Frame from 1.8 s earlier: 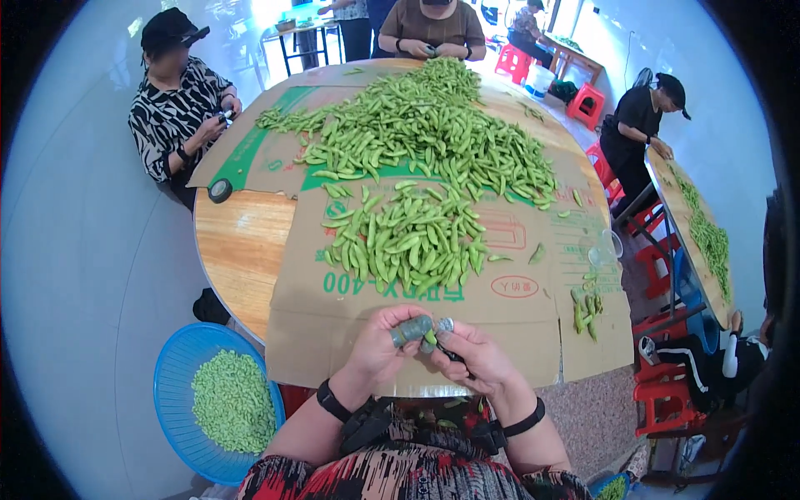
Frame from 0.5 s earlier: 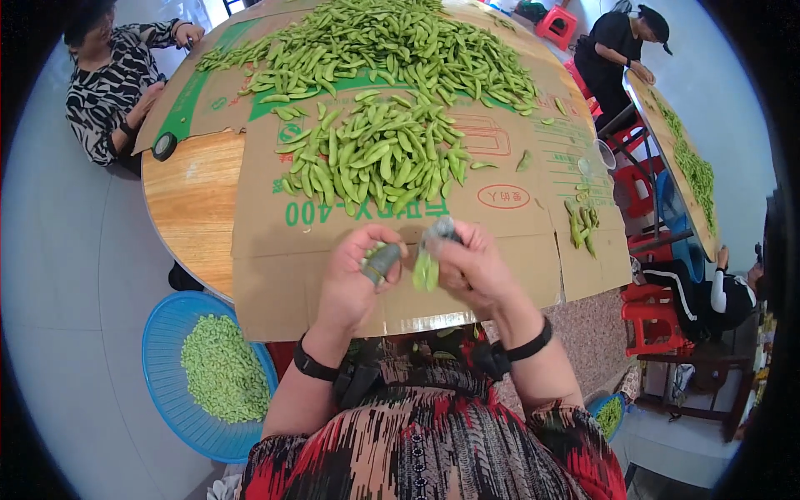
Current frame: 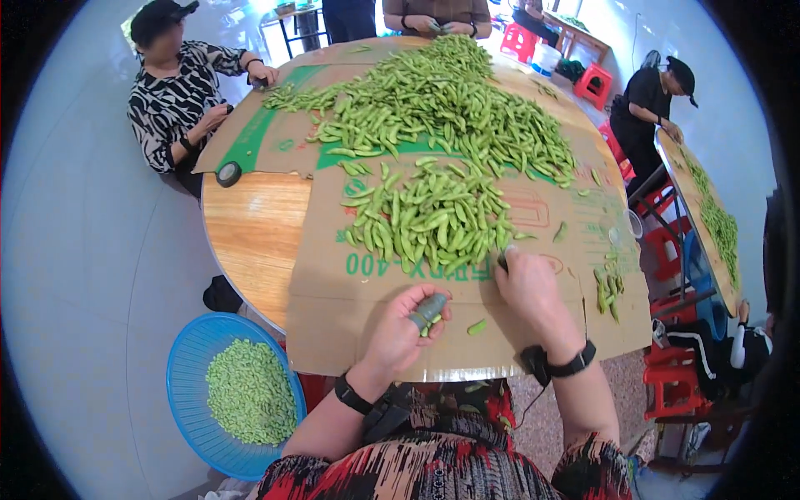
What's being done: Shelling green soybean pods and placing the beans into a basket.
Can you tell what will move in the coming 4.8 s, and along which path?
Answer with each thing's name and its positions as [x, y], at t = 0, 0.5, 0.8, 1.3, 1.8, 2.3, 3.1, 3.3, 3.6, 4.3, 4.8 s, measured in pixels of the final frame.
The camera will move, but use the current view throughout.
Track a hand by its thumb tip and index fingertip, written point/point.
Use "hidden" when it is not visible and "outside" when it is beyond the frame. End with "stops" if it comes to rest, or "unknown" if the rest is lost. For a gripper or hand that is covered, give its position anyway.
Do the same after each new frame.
small black-handled shelling knife: [502, 261] [472, 310] [471, 338] [475, 348] [479, 289] [485, 286] [475, 338] [476, 340] [473, 341] [485, 306] [490, 301]
green soybean pod: hidden [453, 307] [451, 315] [460, 323] [449, 305] [465, 351] stops
green soybean pod: hidden hidden hidden hidden hidden [455, 282] [451, 306] [447, 305] [450, 317] [466, 324] [472, 326]
handful of shelled green beans: [431, 324] [422, 307] [417, 307] [416, 306] [415, 305] [435, 321] [418, 309] [414, 307] [422, 311] [439, 318] [435, 311]
left hand: [439, 307]/[447, 292] [441, 303]/[444, 293] [440, 310]/[441, 297] [443, 325]/[449, 306] [438, 312]/[447, 293] [457, 317]/[467, 293] [441, 310]/[439, 294] [440, 308]/[437, 292] [436, 311]/[439, 297] [459, 321]/[455, 278] [461, 323]/[459, 309]
right hand: [498, 269]/[510, 269] [454, 313]/[456, 316] [461, 315]/[452, 327] [459, 323]/[447, 323] [464, 291]/[466, 296] [476, 288]/[484, 288] [470, 313]/[463, 331] [472, 316]/[464, 331] [465, 317]/[455, 328] [468, 304]/[463, 305] [482, 302]/[479, 304]

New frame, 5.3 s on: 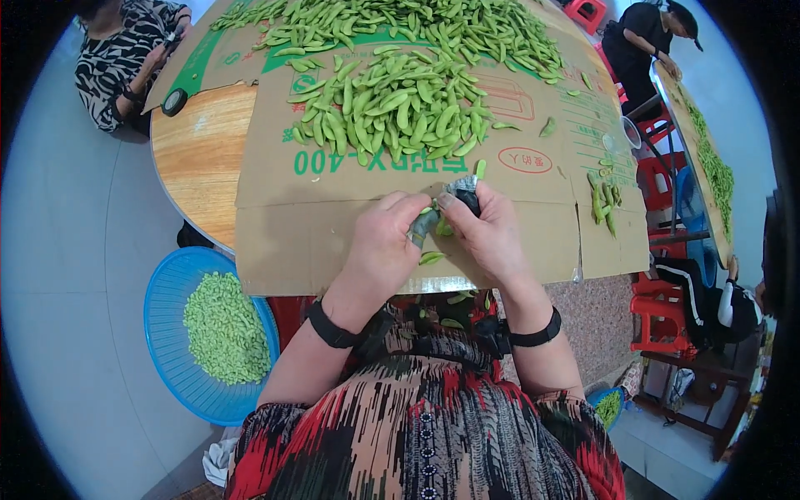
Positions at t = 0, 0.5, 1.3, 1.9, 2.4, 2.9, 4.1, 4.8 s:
small black-handled shelling knife: [466, 200] [478, 222] [467, 231] [454, 249] [460, 208] [462, 201] [453, 166] [453, 240]
green soybean pod: [442, 226] [421, 280] stops
green soybean pod: [480, 170] [480, 170] [417, 202] [422, 217] [419, 196] [425, 205] [446, 337] hidden
green soybean pod: hidden hidden hidden hidden hidden [429, 161] [427, 159] [411, 199]
left hand: [426, 220]/[425, 202] [218, 261]/[220, 247] [384, 219]/[391, 191] [411, 209]/[417, 198] [425, 207]/[426, 187] [419, 200]/[433, 182] [383, 205]/[391, 167] [406, 204]/[402, 194]
right hand: [446, 199]/[443, 205] [462, 230]/[455, 219] [446, 196]/[442, 209] [438, 220]/[424, 232] [445, 207]/[443, 225] [434, 202]/[432, 197] [444, 175]/[466, 172] [442, 208]/[437, 231]

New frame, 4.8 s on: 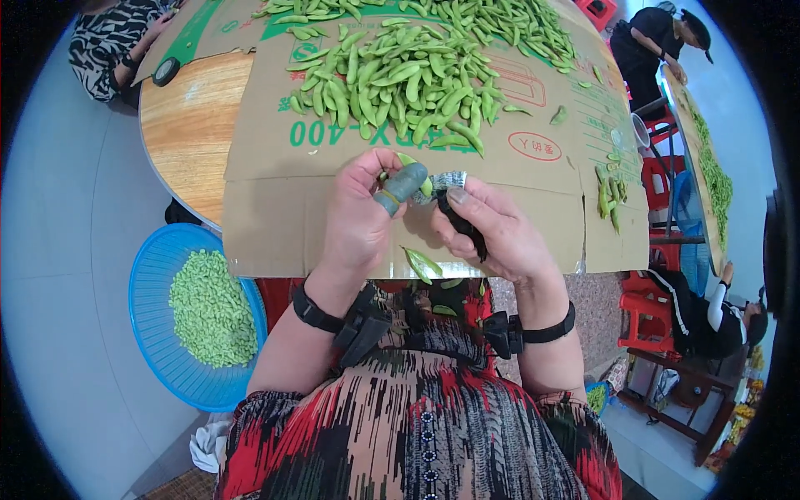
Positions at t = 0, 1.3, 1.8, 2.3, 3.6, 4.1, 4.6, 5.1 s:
small black-handled shelling knife: [461, 225] [465, 147] [468, 233] [464, 239] [445, 199] [447, 166] [448, 137] [461, 227]
green soybean pod: [419, 177] [462, 234] [428, 236] hidden hidden hidden hidden hidden
green soybean pod: hidden [449, 139] [441, 214] [439, 220] [427, 185] [467, 277] hidden hidden
green soybean pod: hidden hidden hidden hidden hidden hidden [424, 131] [429, 185]
left hand: [412, 183]/[409, 172] [451, 237]/[474, 226] [431, 205]/[436, 189] [434, 200]/[439, 194] [418, 184]/[426, 160] [455, 238]/[474, 228] [409, 182]/[413, 151] [419, 183]/[418, 170]
right hand: [452, 189]/[445, 214] [461, 158]/[472, 148] [463, 207]/[445, 222] [451, 217]/[438, 226] [431, 195]/[443, 199] [432, 136]/[455, 137] [440, 148]/[461, 143] [450, 198]/[451, 227]

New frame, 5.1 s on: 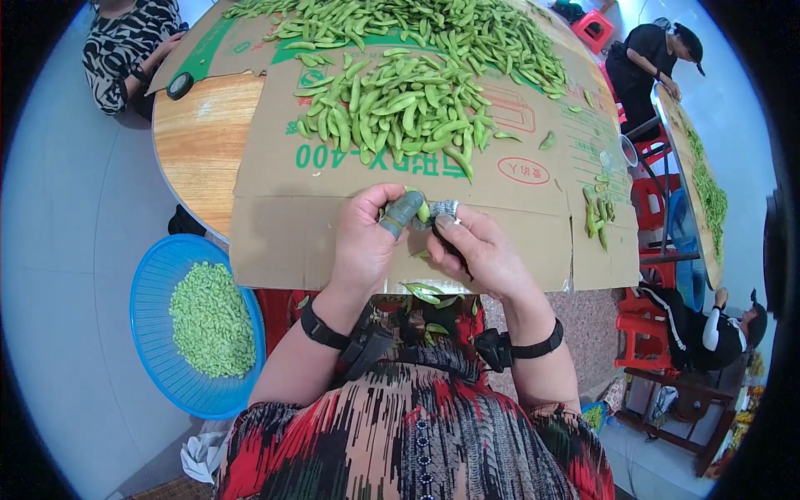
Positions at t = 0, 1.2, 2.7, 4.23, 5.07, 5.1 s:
small black-handled shelling knife: [450, 246] [491, 175] [449, 249] [505, 200] [459, 173] [459, 180]
green soybean pod: [421, 207] [432, 234] hidden hidden hidden hidden
green soybean pod: [459, 160] [459, 160] [429, 223] [478, 237] hidden hidden
handful of shelled green beans: hidden hidden hidden [397, 238] [383, 224] [382, 224]
left hand: [412, 205]/[412, 194] [425, 233]/[441, 220] [425, 211]/[430, 208] [420, 245]/[422, 230] [388, 208]/[403, 196] [391, 208]/[406, 193]
right hand: [440, 220]/[441, 247] [472, 174]/[484, 178] [444, 228]/[433, 236] [483, 204]/[479, 210] [453, 181]/[467, 174] [451, 186]/[461, 182]

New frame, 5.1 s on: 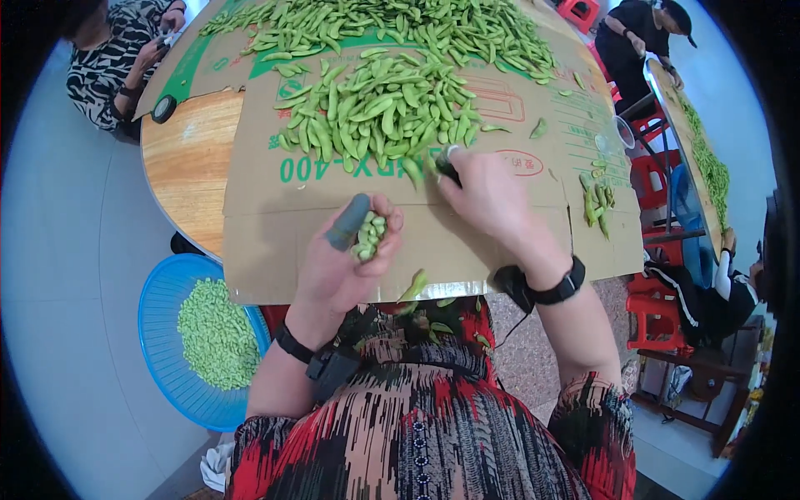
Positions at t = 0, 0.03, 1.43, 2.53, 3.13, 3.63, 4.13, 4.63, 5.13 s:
small black-handled shelling knife: [449, 171] [449, 179] [447, 242] [443, 255] [442, 255] [460, 165] [458, 225] [453, 257] [442, 255]
green soybean pod: [431, 164] [428, 169] [414, 212] hidden hidden hidden hidden hidden hidden
green soybean pod: [414, 172] [414, 172] [414, 172] [406, 228] [412, 215] [398, 220] hidden hidden hidden
green soybean pod: hidden hidden [424, 163] [424, 163] [424, 163] [424, 163] [415, 214] [419, 229] [418, 229]
handful of shelled green beans: [370, 235] [369, 235] [385, 221] [372, 228] [392, 224] [397, 238] [401, 251] [376, 228] [388, 230]
left hand: [374, 218]/[388, 204] [377, 217]/[392, 201] [413, 224]/[412, 207] [401, 227]/[399, 213] [412, 231]/[413, 221] [396, 226]/[408, 211] [418, 247]/[423, 213] [402, 229]/[406, 206] [412, 228]/[413, 210]
right hand: [444, 181]/[458, 172] [441, 187]/[451, 181] [433, 218]/[433, 239] [429, 228]/[429, 250] [432, 232]/[424, 244] [440, 173]/[453, 178] [440, 222]/[434, 232] [442, 230]/[430, 251] [431, 234]/[419, 243]

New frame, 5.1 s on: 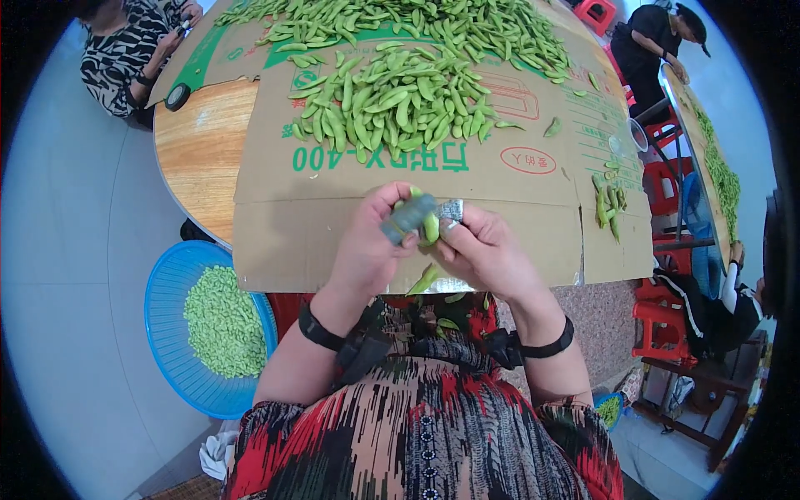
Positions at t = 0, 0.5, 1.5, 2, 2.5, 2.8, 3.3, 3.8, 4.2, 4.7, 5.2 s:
small black-handled shelling knife: [452, 247] [454, 207] [458, 263] [441, 246] [483, 155] [481, 205] [463, 250] [460, 253] [448, 220] [452, 172] [461, 253]
green soybean pod: [429, 220] [425, 200] [422, 218] hidden hidden hidden hidden hidden hidden hidden hidden
green soybean pod: hidden hidden hidden hidden [461, 151] [445, 203] [422, 205] [431, 217] [412, 202] [419, 218] hidden
green soybean pod: hidden hidden hidden hidden hidden [437, 165] [437, 165] [437, 165] [437, 165] [433, 166] [428, 223]
handful of shelled green beans: [398, 221] [409, 224] [381, 229] hidden hidden hidden hidden hidden hidden hidden hidden
left hand: [422, 220]/[424, 201] [418, 201]/[425, 176] [402, 223]/[405, 198] [204, 308]/[199, 294] [378, 243]/[384, 206] [430, 244]/[456, 201] [421, 214]/[421, 209] [423, 224]/[426, 207] [414, 227]/[417, 202] [410, 236]/[431, 210] [408, 224]/[417, 203]
right hand: [442, 227]/[429, 235] [441, 202]/[438, 216] [446, 189]/[440, 195] [418, 259]/[421, 243] [478, 163]/[489, 154] [463, 215]/[462, 221] [452, 220]/[446, 240] [446, 228]/[439, 239] [435, 219]/[436, 236] [453, 180]/[465, 177] [443, 226]/[435, 234]

